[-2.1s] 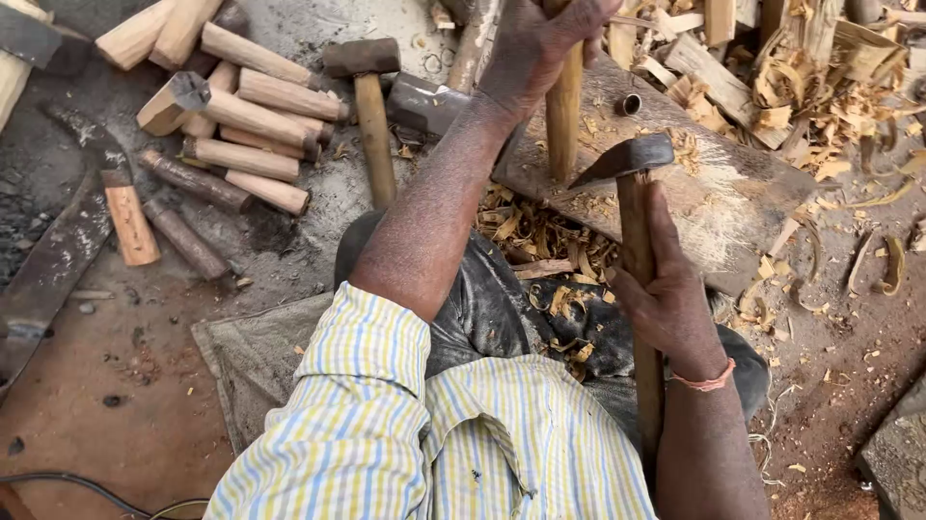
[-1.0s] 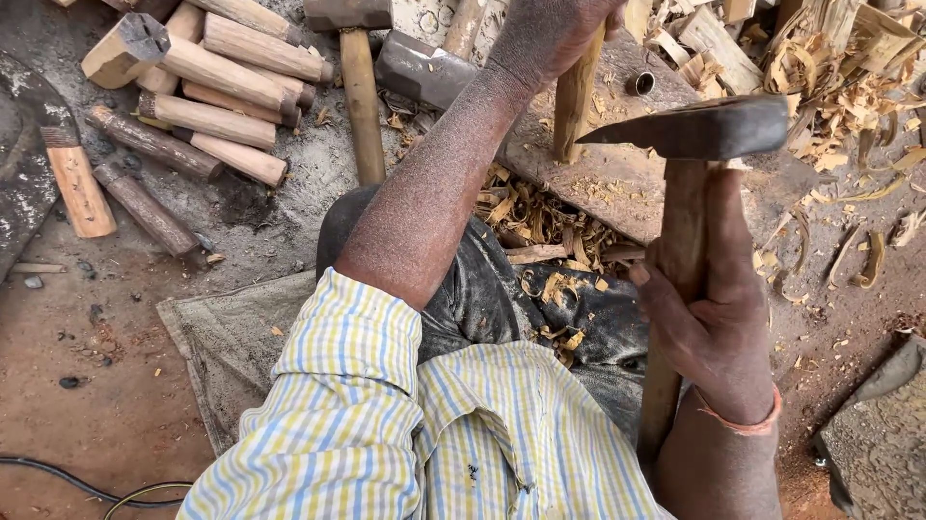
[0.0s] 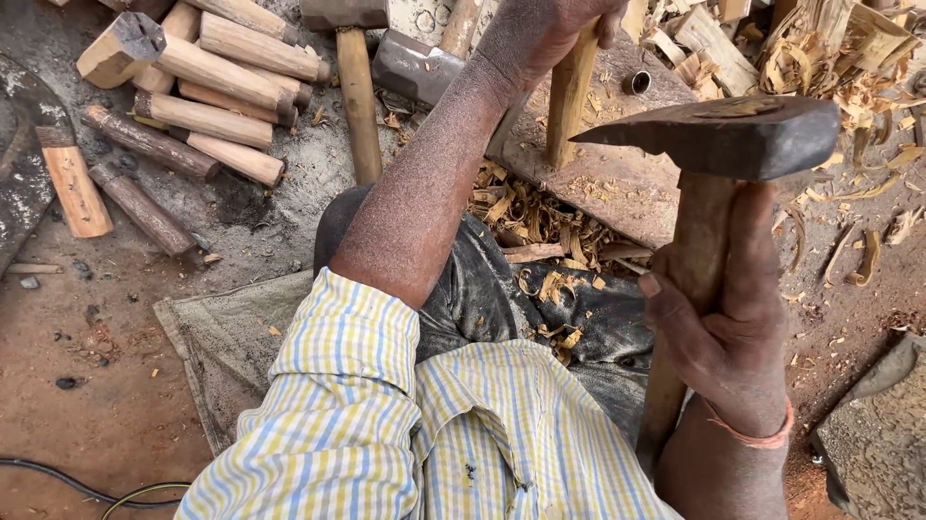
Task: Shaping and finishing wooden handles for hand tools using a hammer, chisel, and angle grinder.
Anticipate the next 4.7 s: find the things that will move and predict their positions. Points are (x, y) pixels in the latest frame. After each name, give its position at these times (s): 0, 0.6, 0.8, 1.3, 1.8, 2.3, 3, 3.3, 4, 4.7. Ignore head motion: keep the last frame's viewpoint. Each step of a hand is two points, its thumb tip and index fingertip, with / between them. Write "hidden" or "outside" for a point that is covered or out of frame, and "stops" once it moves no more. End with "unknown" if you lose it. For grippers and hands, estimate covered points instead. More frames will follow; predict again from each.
steel adze with wooden shaft: (705, 224) (619, 215) (650, 213) (706, 218) (722, 237) (714, 244) (604, 226) (657, 242) (663, 208) (652, 222)
yellowish wooden handle blank: (573, 75) (570, 76) (573, 65) (560, 69) (569, 76) (571, 72) (563, 72) (555, 76) (644, 30) (637, 104)
left hand: outside/(614, 26) (629, 2)/(622, 25) outside/(626, 22) outside/(613, 5) outside/(611, 20) outside/(616, 21) outside/(605, 11) outside/(601, 12) (658, 34)/outside outside/(690, 39)
right hand: (652, 279)/(759, 179) (612, 280)/(668, 193) (621, 279)/(671, 181) (659, 279)/(738, 170) (660, 286)/(754, 187) (659, 289)/(753, 196) (595, 271)/(636, 187) (630, 280)/(704, 195) (635, 252)/(688, 184) (620, 269)/(677, 198)

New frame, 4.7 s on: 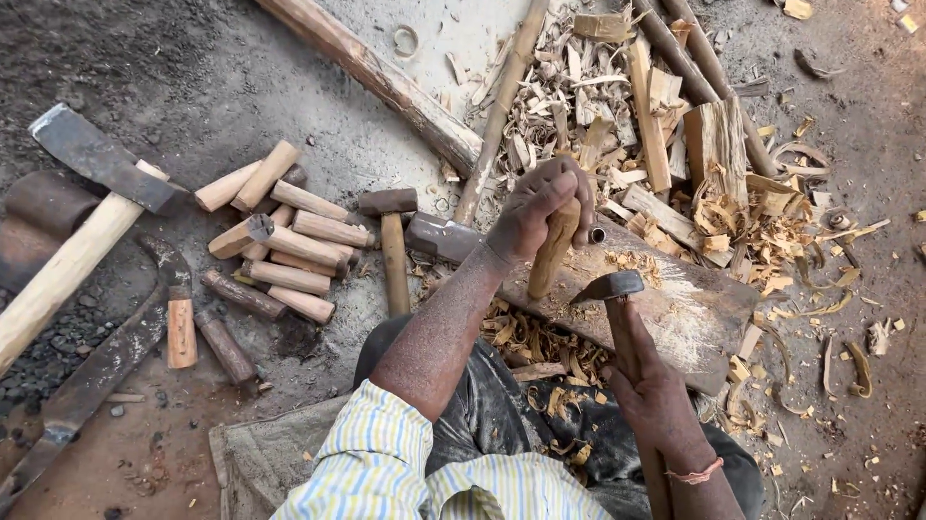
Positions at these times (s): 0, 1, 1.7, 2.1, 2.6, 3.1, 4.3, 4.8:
steel adze with wooden shaft: (621, 329) (791, 457) (740, 397) (727, 395) (755, 394) (816, 468) (737, 388) (767, 424)
yellowish wooden handle blank: (556, 243) (585, 275) (596, 281) (599, 282) (604, 279) (601, 278) stops
left hand: (560, 179)/(579, 203) (615, 213)/(603, 232) (644, 227)/(627, 243) (647, 229)/(629, 247) (656, 227)/(635, 246) (651, 222)/(632, 244) (654, 224)/(629, 244) (651, 215)/(628, 239)
right hand: (607, 373)/(633, 307) (734, 490)/(855, 440) (694, 438)/(799, 382) (688, 439)/(779, 373) (706, 439)/(819, 382) (740, 484)/(896, 462) (687, 428)/(795, 369) (707, 451)/(836, 408)

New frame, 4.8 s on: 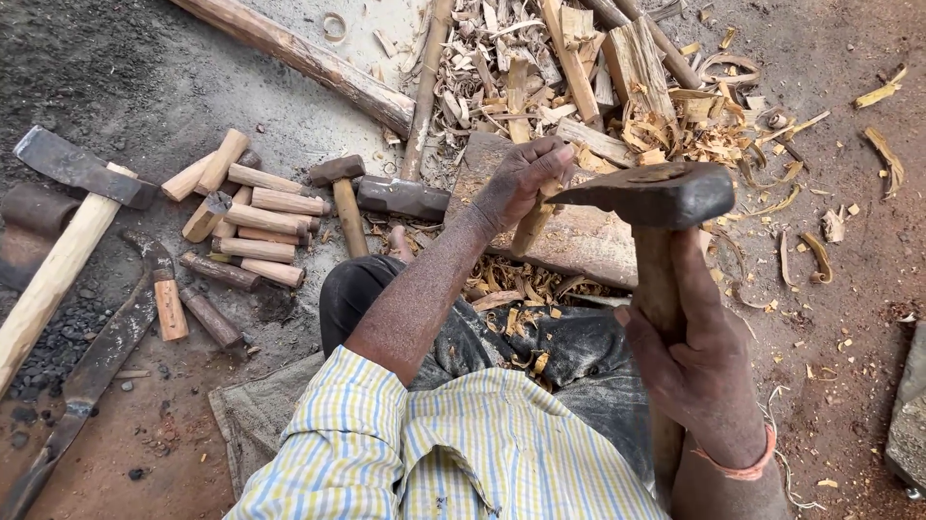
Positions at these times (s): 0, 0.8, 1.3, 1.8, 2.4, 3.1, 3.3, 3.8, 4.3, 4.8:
steel adze with wooden shaft: (655, 266) (625, 264) (621, 254) (629, 252) (644, 298) (634, 279) (627, 277) (618, 296) (612, 288) (611, 291)
yellowish wooden handle blank: (538, 214) (533, 225) (527, 222) (529, 223) (528, 227) (543, 234) (542, 233) (539, 247) (540, 242) (541, 236)
left hand: (567, 152)/(559, 180) (558, 169)/(551, 189) (553, 166)/(549, 185) (544, 163)/(540, 186) (557, 172)/(550, 194) (567, 184)/(567, 200) (564, 182)/(567, 201) (571, 196)/(559, 211) (571, 196)/(567, 203) (561, 184)/(569, 188)
right hand: (627, 314)/(686, 226) (610, 315)/(647, 232) (602, 300)/(645, 213) (609, 301)/(658, 210) (616, 335)/(663, 253) (616, 329)/(653, 253) (611, 320)/(651, 252) (596, 332)/(640, 267) (589, 327)/(633, 260) (591, 332)/(632, 277)

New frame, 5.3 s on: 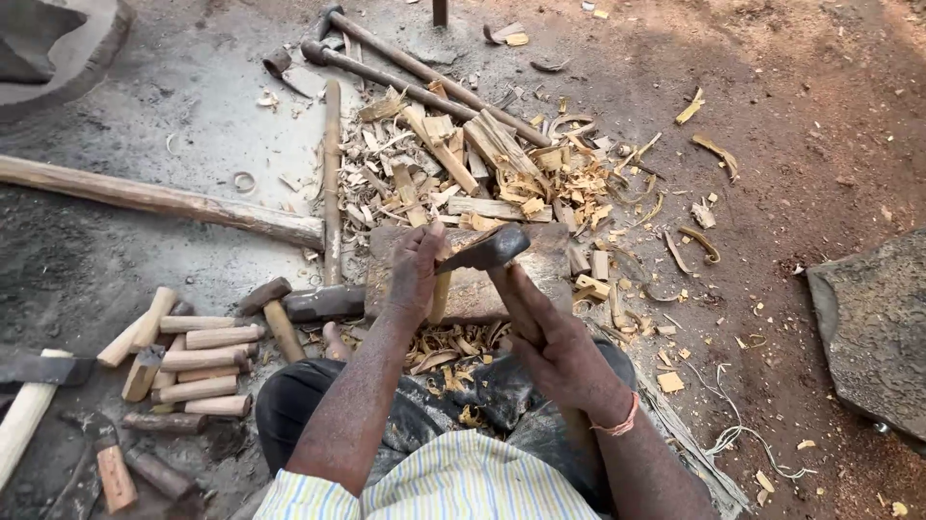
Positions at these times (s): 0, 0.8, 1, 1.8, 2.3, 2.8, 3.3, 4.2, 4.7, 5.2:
steel adze with wooden shaft: (511, 296) (550, 308) (522, 320) (494, 292) (488, 292) (488, 298) (490, 289) (497, 299) (482, 294) (482, 298)
left hand: (438, 231)/(441, 248) (439, 238)/(438, 258) (439, 239)/(440, 256) (435, 232)/(435, 251) (427, 229)/(431, 241) (429, 240)/(433, 253) stops
right hand: (510, 342)/(515, 269) (538, 365)/(555, 274) (526, 363)/(534, 290) (500, 338)/(498, 258) (488, 338)/(491, 255) (492, 341)/(491, 264) (493, 341)/(495, 254) (502, 342)/(499, 270) (485, 334)/(483, 258) (487, 342)/(481, 263)

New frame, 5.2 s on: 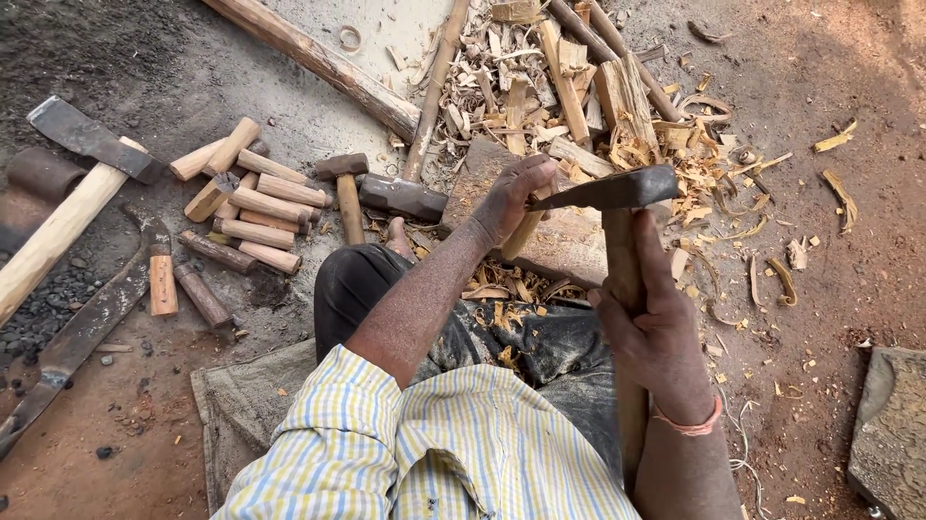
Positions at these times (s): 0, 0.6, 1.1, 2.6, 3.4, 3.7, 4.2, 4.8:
steel adze with wooden shaft: (621, 251) (674, 264) (688, 278) (640, 249) (711, 300) (635, 261) (666, 266) (650, 248)
right hand: (598, 298)/(644, 215) (638, 308)/(713, 224) (646, 316)/(737, 236) (615, 290)/(677, 204) (660, 337)/(762, 262) (608, 303)/(655, 216) (633, 311)/(690, 227) (620, 297)/(677, 210)

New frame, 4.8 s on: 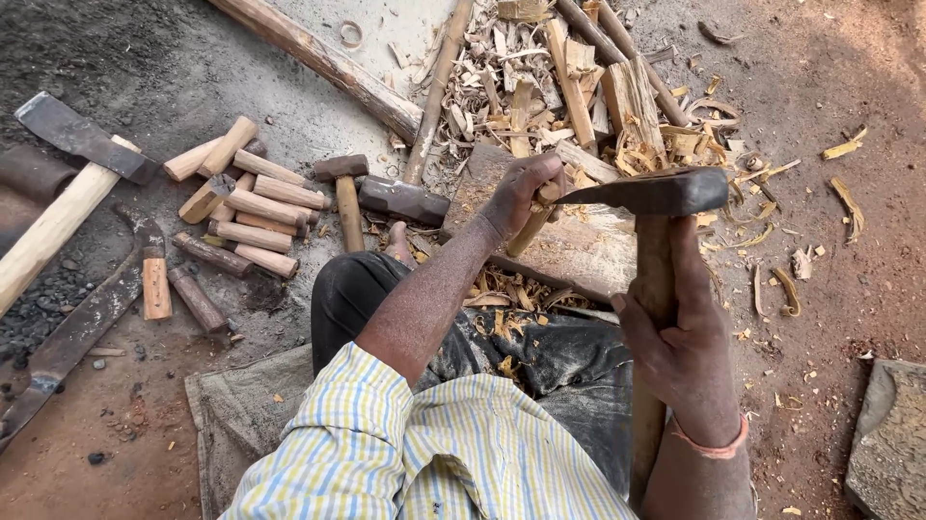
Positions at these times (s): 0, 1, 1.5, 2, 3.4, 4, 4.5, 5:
steel adze with wooden shaft: (654, 256) (640, 253) (650, 257) (671, 260) (630, 281) (648, 284) (719, 309) (699, 310)
left hand: (547, 164)/(551, 192) (550, 164)/(553, 191) (555, 166)/(556, 197) (561, 171)/(562, 200) (564, 181)/(561, 201) (574, 187)/(563, 212) (559, 175)/(557, 203) (567, 180)/(563, 205)
right hand: (623, 303)/(683, 220) (622, 297)/(672, 208) (620, 302)/(677, 215) (633, 308)/(692, 212) (611, 322)/(646, 240) (626, 321)/(670, 236) (668, 344)/(783, 271) (650, 352)/(743, 276)

